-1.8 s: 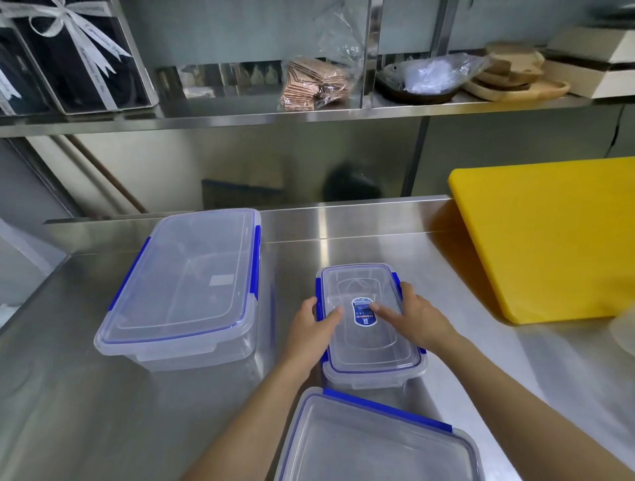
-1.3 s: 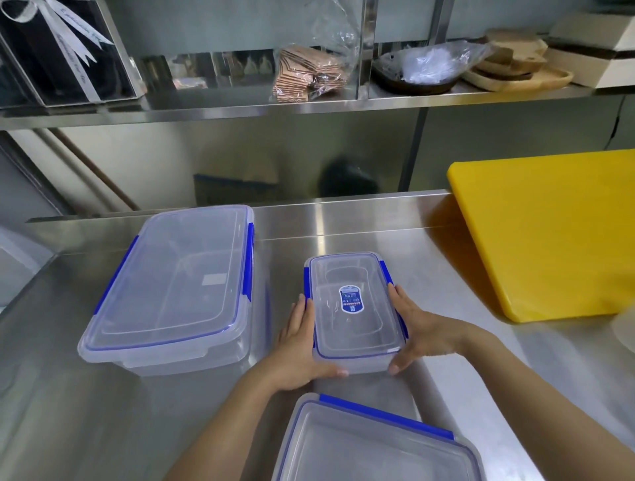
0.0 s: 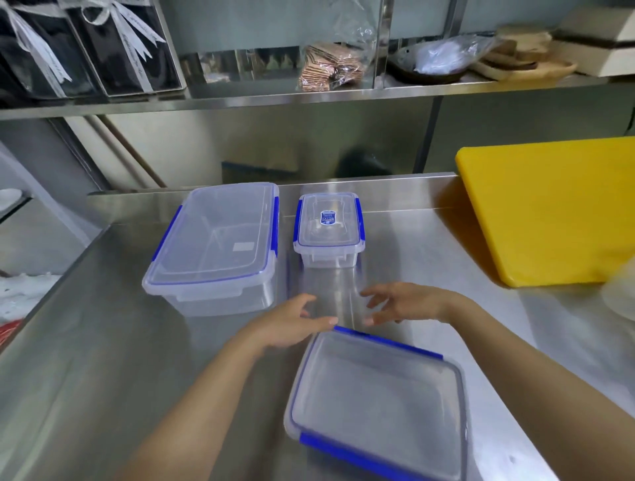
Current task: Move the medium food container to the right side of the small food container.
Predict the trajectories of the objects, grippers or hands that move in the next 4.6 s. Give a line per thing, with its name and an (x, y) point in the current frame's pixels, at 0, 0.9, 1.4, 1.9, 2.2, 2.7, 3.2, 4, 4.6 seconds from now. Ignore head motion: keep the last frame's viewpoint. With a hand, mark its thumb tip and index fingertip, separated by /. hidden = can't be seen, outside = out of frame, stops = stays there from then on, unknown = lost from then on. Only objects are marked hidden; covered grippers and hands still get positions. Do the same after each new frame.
small clear food container with blue label: (328, 227) (328, 227) (328, 227) (328, 227) (328, 227) (328, 227) (328, 227) (330, 224) (298, 228)
medium clear food container with blue clips: (379, 405) (372, 347) (403, 341) (412, 274) (408, 242) (414, 221) (442, 216) (446, 211) (446, 211)
left hand: (337, 317)/(317, 293) (385, 409)/(337, 332) (399, 424)/(364, 323) (406, 309)/(391, 272) (398, 269)/(388, 240) (413, 246)/(395, 222) (442, 241)/(428, 219) (321, 225)/(303, 219) (286, 231)/(260, 225)
right hand: (362, 321)/(357, 293) (388, 338)/(412, 326) (430, 419)/(435, 325) (446, 310)/(445, 271) (435, 268)/(439, 237) (425, 241)/(444, 218) (459, 241)/(473, 214) (339, 247)/(349, 212) (305, 249)/(312, 212)

